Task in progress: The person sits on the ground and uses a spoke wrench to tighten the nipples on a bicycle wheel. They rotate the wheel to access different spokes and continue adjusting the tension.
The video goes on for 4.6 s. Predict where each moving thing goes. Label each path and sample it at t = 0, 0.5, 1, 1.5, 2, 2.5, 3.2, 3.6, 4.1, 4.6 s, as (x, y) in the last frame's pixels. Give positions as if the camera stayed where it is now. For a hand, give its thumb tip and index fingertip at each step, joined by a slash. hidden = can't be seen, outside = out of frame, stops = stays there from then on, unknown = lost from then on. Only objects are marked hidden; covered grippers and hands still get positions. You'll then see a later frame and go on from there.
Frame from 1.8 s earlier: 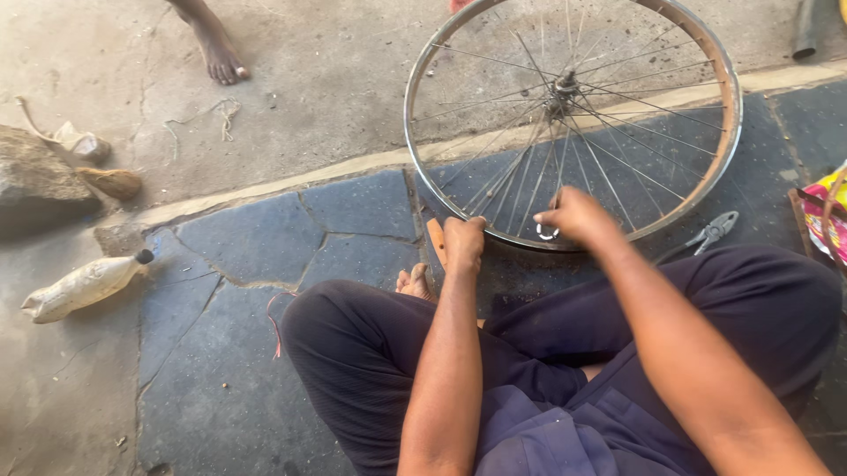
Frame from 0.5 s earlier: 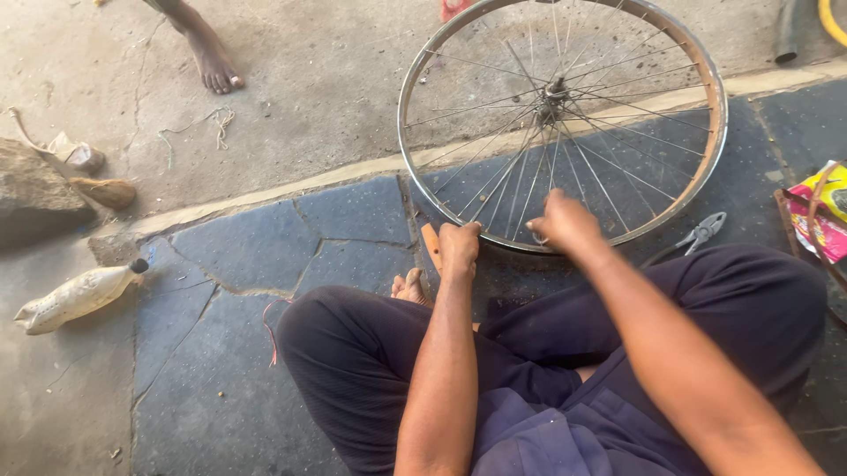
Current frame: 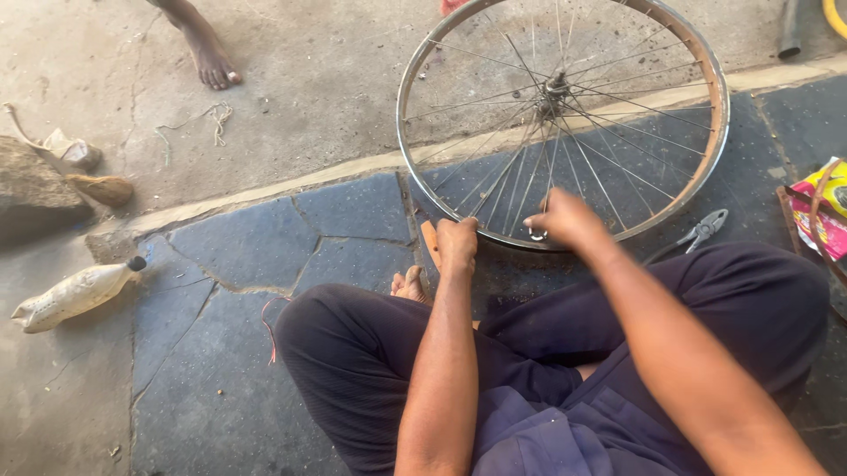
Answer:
small metal ring spoke wrench: (537, 233) (539, 235) (537, 232) (534, 229) (540, 230) (534, 230) (541, 231) (546, 231) (561, 217) (581, 196)
left hand: (473, 220)/(473, 228) (475, 220)/(475, 228) (469, 219)/(469, 228) (470, 219)/(471, 226) (471, 218)/(472, 225) (472, 219)/(473, 227) (473, 219)/(473, 225) (475, 218)/(472, 224) (483, 217)/(481, 223) (490, 209)/(490, 215)
right hand: (529, 221)/(546, 203) (530, 222)/(552, 202) (537, 220)/(537, 207) (534, 215)/(542, 194) (549, 224)/(543, 201) (526, 215)/(550, 195) (542, 222)/(542, 209) (540, 219)/(546, 220) (564, 218)/(563, 215) (590, 172)/(578, 180)

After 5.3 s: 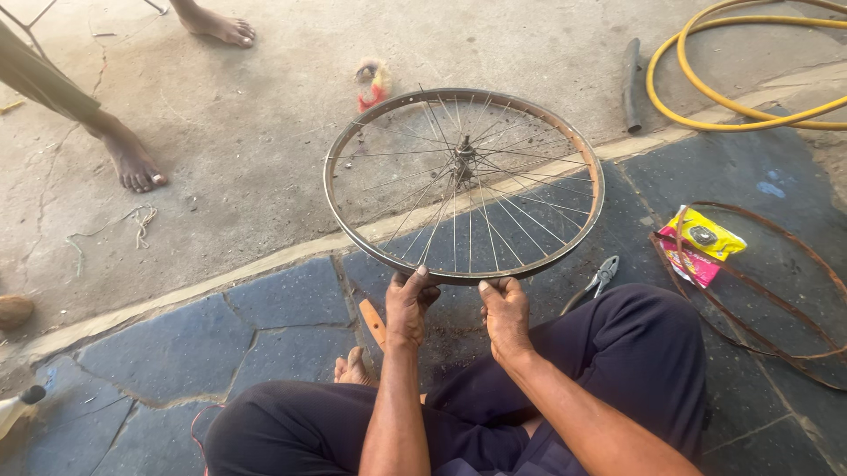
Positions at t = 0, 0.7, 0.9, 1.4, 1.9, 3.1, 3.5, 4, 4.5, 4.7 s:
metal spoked bicycle wheel: (463, 180) (470, 180) (467, 180) (474, 182) (474, 181) (485, 174) stops
left hand: (423, 268)/(421, 269) (428, 271)/(427, 266) (430, 271)/(429, 267) (440, 273)/(441, 270) (441, 274)/(441, 271) (461, 283)/(470, 269) (469, 284)/(476, 270) stops
right hand: (481, 284)/(484, 286) (507, 280)/(517, 277) (513, 274)/(520, 276) (523, 273)/(529, 273) (524, 273)/(529, 273) (528, 266)/(532, 268) (531, 269)/(536, 272) stops

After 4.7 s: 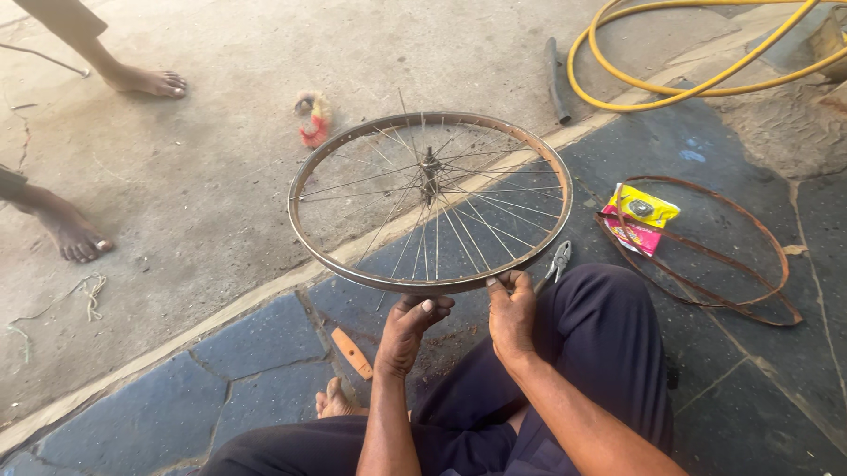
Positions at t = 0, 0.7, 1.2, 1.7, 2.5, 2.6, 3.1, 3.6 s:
metal spoked bicycle wheel: (430, 194) (390, 249) (343, 267) (360, 270) (420, 238) (420, 237) (430, 228) (435, 226)
left hand: (430, 301)/(439, 289) (418, 309)/(423, 306) (404, 299)/(400, 298) (413, 312)/(376, 311) (390, 325)/(386, 323) (393, 325)/(389, 324) stops
right hand: (490, 278)/(494, 279) (445, 325)/(447, 328) (435, 333)/(434, 339) (434, 317)/(431, 324) (454, 304)/(455, 311) stops

